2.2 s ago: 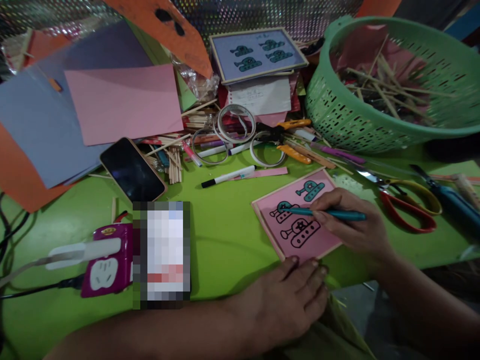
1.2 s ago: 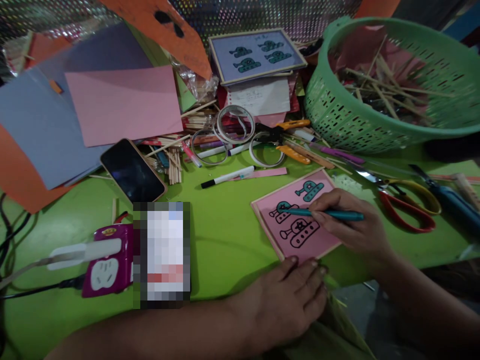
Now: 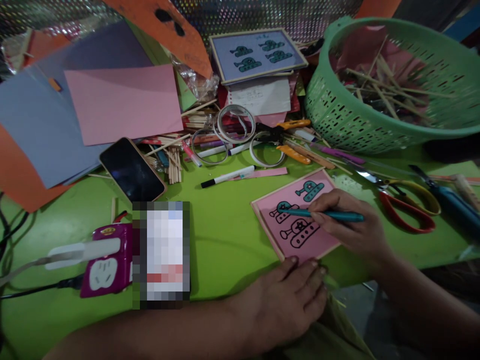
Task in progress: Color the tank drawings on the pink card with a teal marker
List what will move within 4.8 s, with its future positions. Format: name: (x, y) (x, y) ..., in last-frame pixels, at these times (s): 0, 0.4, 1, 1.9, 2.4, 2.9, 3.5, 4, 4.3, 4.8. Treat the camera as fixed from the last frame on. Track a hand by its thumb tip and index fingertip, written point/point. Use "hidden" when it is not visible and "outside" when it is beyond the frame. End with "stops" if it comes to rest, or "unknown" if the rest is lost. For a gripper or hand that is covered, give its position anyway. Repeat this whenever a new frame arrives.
teal marker: (325, 214) (325, 214) (328, 212) (323, 210) (335, 208) (334, 211) (338, 207) (319, 217) (317, 218) (315, 218)
right hand: (307, 213)/(314, 217) (308, 211)/(315, 218) (311, 209)/(316, 214) (308, 210)/(312, 214) (319, 206)/(323, 208) (319, 208)/(323, 213) (325, 205)/(327, 206) (301, 217)/(307, 220) stops

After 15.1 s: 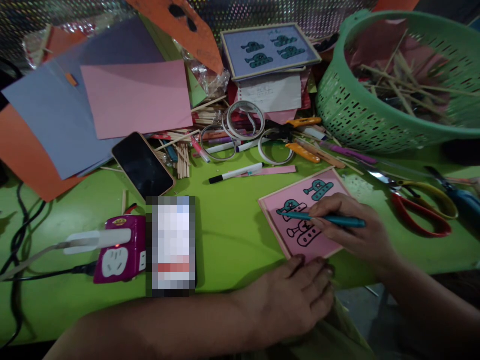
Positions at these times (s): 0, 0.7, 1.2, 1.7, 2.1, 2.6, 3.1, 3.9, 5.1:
teal marker: (325, 219) (323, 218) (348, 209) (372, 199) (353, 213) (351, 210) (349, 209) (350, 209) (354, 208)
right hand: (310, 217)/(314, 223) (308, 218)/(312, 221) (333, 209)/(335, 206) (358, 196)/(355, 195) (331, 210)/(339, 211) (331, 207)/(339, 210) (328, 208)/(337, 210) (329, 206)/(339, 210) (330, 203)/(341, 209)

